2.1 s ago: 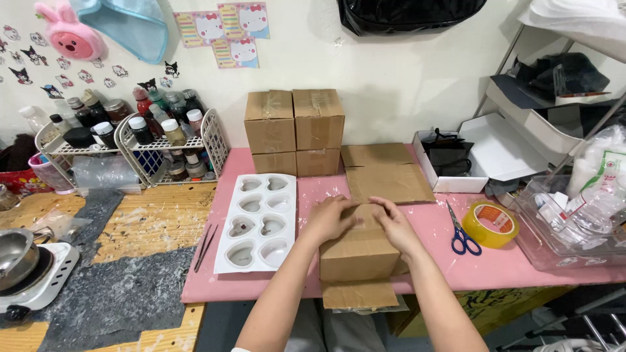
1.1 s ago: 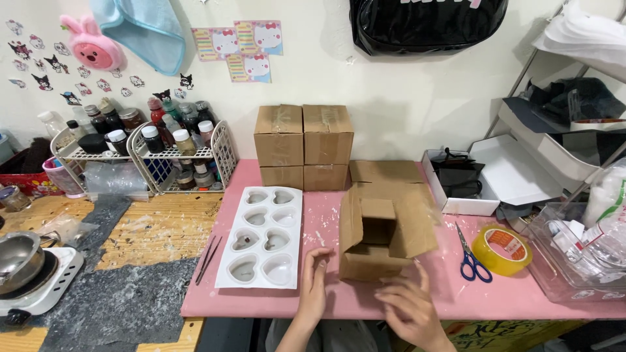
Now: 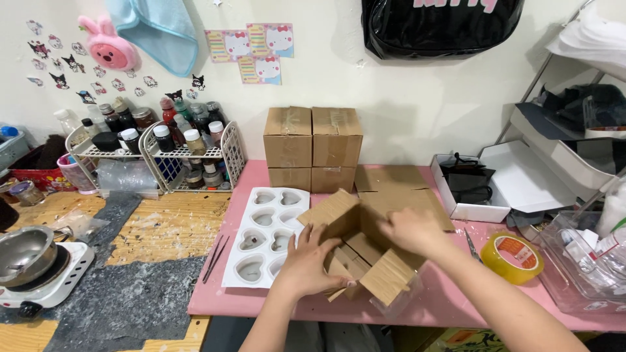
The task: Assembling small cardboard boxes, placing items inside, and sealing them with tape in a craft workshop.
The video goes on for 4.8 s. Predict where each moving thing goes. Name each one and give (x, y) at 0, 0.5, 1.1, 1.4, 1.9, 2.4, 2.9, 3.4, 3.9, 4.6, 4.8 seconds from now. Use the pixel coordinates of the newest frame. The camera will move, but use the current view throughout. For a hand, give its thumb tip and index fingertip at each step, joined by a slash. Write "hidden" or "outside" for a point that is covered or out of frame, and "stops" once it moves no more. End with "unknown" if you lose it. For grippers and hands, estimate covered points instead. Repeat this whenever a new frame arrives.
open cardboard box: (362, 252) (364, 255) (361, 257) (360, 258) (359, 258) (355, 256) (349, 251) (352, 229) (348, 228) (339, 244) (341, 258)
small black paper bag: hidden hidden hidden hidden hidden hidden hidden hidden (467, 186) (416, 205) (400, 227)
left hand: (351, 288)/(337, 241) (359, 292)/(331, 277) (355, 302)/(334, 247) (353, 301)/(339, 236) (333, 295)/(341, 223) (325, 296)/(340, 235) (326, 300)/(322, 285) (330, 268)/(332, 254) (374, 297)/(379, 279) (334, 277)/(332, 271) (334, 289)/(332, 283)
right hand: (380, 225)/(395, 224) (407, 233)/(413, 204) (358, 266)/(366, 256) (350, 277)/(352, 270) (383, 234)/(403, 225) (408, 242)/(403, 224) (407, 230)/(400, 210) (448, 188)/(453, 181) (445, 196)/(485, 181) (429, 201)/(433, 193) (408, 227)/(411, 219)

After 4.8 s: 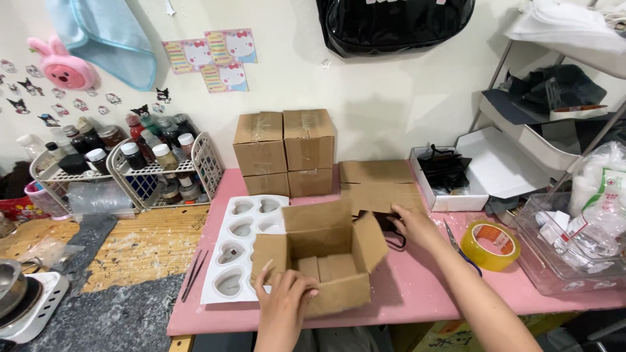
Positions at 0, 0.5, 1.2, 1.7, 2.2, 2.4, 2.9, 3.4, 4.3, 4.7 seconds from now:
open cardboard box: (323, 259) (388, 247) (420, 233) stops
small black paper bag: (383, 222) (438, 170) (334, 252) (333, 268) (339, 268) stops
left hand: (317, 291)/(314, 286) (376, 276)/(376, 269) (327, 303)/(326, 282) (257, 324)/(262, 315) (242, 270)/(237, 257) (266, 259)/(254, 241) (270, 260)/(246, 235) (270, 261)/(245, 235) (265, 248)/(252, 245) (259, 249)/(257, 249)
right hand: (391, 221)/(393, 213) (452, 185)/(462, 183) (357, 273)/(336, 250) (352, 284)/(326, 272) (280, 235)/(294, 246) (274, 238)/(284, 233) (275, 240)/(278, 236) (268, 246)/(270, 234) (276, 245)/(276, 236) (270, 246)/(272, 245)

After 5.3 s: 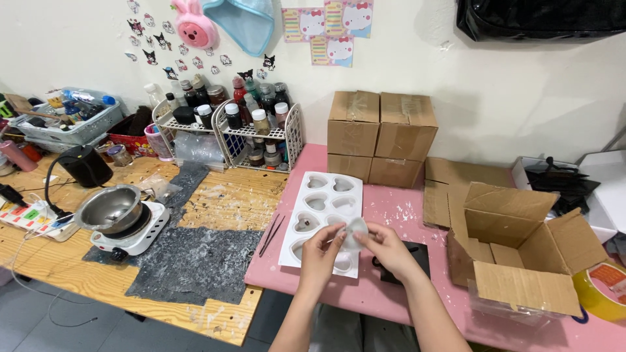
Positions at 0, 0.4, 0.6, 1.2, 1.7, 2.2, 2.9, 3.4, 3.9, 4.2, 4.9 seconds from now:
open cardboard box: (514, 249) (514, 249) (514, 249) (514, 249) (514, 249) (514, 249) (514, 249) (514, 249) (480, 250) (472, 253) (473, 245)
small black paper bag: (407, 262) (407, 262) (399, 259) (393, 268) (388, 274) (387, 274) (399, 268) (512, 228) (470, 246) (480, 235) (480, 235)
gray heart-shaped piece: (354, 234) (404, 262) (414, 275) (425, 297) (397, 264) (388, 271) hidden hidden hidden hidden hidden
left hand: (343, 237)/(341, 224) (375, 254)/(379, 243) (389, 254)/(387, 231) (387, 271)/(386, 256) (381, 306)/(378, 294) (377, 308)/(374, 298) (389, 279)/(386, 266) (463, 263)/(458, 224) (449, 265)/(447, 253) (429, 267)/(434, 256) (424, 262)/(429, 247)
right hand: (357, 235)/(350, 229) (403, 269)/(400, 259) (418, 277)/(416, 263) (427, 303)/(428, 293) (407, 271)/(411, 264) (405, 274)/(403, 267) (413, 299)/(408, 253) (528, 226)/(529, 204) (475, 247)/(481, 224) (562, 184)/(557, 175) (526, 185)/(525, 175)

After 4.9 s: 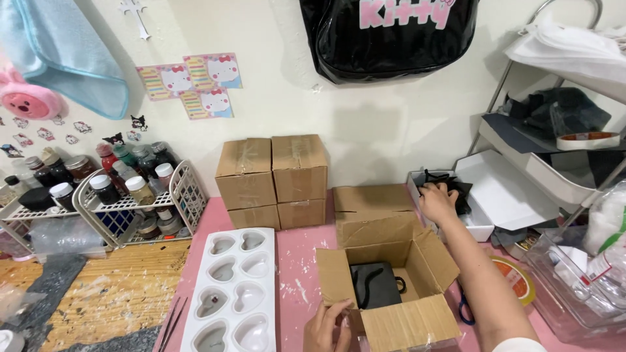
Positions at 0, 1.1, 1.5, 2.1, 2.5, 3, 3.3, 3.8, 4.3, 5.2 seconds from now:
open cardboard box: (388, 282) (418, 277) stops
white silicone heart mold: (234, 291) (234, 291) (234, 291) (238, 298) (240, 295) (239, 297) (239, 295) (232, 302) stops
small black paper bag: (445, 191) (313, 326) (307, 323) (311, 326) (311, 326) (311, 326) (311, 326) (311, 326) (311, 323) (316, 325)
gray heart-shaped piece: (211, 338) (211, 338) (211, 338) (211, 338) (219, 343) (219, 348) (214, 341) (235, 290) (349, 306) (349, 305)
left hand: (346, 319)/(346, 302) outside outside (193, 350)/outside (192, 346)/(199, 349) (192, 349)/outside outside outside outside/(313, 339) (319, 339)/(308, 311)
right hand: (422, 199)/(419, 190) outside/(307, 335) outside (217, 334)/(210, 328) (219, 334)/(210, 328) outside/(211, 351) (221, 332)/(216, 328) (242, 284)/(240, 274) (361, 321)/(360, 314) (362, 321)/(363, 314)

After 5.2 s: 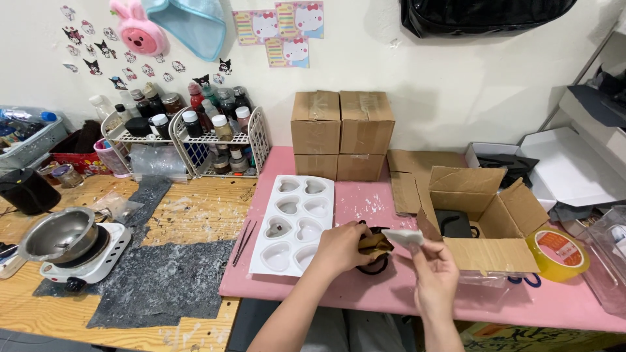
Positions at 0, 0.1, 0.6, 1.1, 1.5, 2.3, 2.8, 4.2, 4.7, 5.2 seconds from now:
open cardboard box: (475, 223) (475, 223) (475, 223) (475, 223) (475, 223) (452, 225) (438, 231) (394, 232) (403, 233) (461, 231)
small black paper bag: (372, 249) (371, 250) (367, 253) (372, 238) (481, 186) (447, 208) (412, 193) stops
small black paper bag: hidden hidden hidden hidden hidden hidden hidden hidden (497, 168) (483, 120)
gray heart-shaped piece: (404, 238) (394, 232) (364, 244) hidden hidden hidden hidden hidden hidden hidden
left hand: (373, 260)/(365, 237) (369, 265)/(363, 234) (370, 269)/(367, 239) (368, 235)/(367, 215) (402, 198)/(390, 180) (411, 218)/(400, 224) (395, 220)/(393, 230) (361, 224)/(359, 237) (375, 232)/(364, 239) (409, 259)/(405, 227)
right hand: (416, 249)/(418, 244) (414, 241)/(417, 236) (377, 249)/(377, 242) (379, 247)/(383, 211) (480, 195)/(492, 172) (447, 218)/(456, 201) (498, 252)/(503, 235) (496, 192)/(488, 187) (477, 168)/(482, 160) (508, 134)/(507, 130)

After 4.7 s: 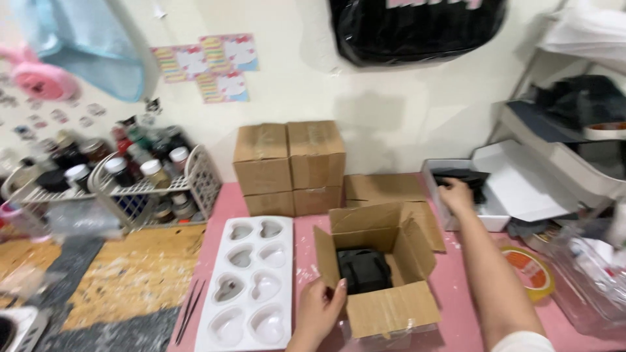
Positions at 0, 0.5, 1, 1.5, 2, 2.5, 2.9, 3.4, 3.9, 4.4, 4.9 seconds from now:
open cardboard box: (377, 271) (434, 263) (440, 255) stops
white silicone heart mold: (247, 282) (247, 282) (247, 282) (247, 282) (261, 274) (259, 274) (258, 271) (257, 273) (257, 277) stops
small black paper bag: (460, 184) (440, 155) (319, 295) (326, 293) stops
gray heart-shaped piece: (270, 229) (270, 229) (270, 229) (270, 229) (270, 229) (270, 229) (270, 229) (277, 225) (274, 225) (275, 227) (288, 198)
left hand: (345, 283)/(334, 292) (385, 316)/(377, 277) outside/(363, 348) (290, 277)/(278, 256) (299, 254)/(290, 233) (299, 253)/(289, 234) (298, 253)/(289, 234) (298, 255)/(290, 237) (299, 254)/(291, 240) (299, 256)/(290, 240) (294, 258)/(284, 238)
right hand: (441, 186)/(444, 178) (468, 169)/(467, 165) (341, 301)/(344, 290) (320, 251)/(317, 238) (289, 222)/(296, 215) (284, 218)/(289, 217) (287, 215)/(290, 214) (283, 214)/(287, 212) (276, 224)/(278, 204) (279, 227)/(280, 221) (297, 195)/(297, 184)

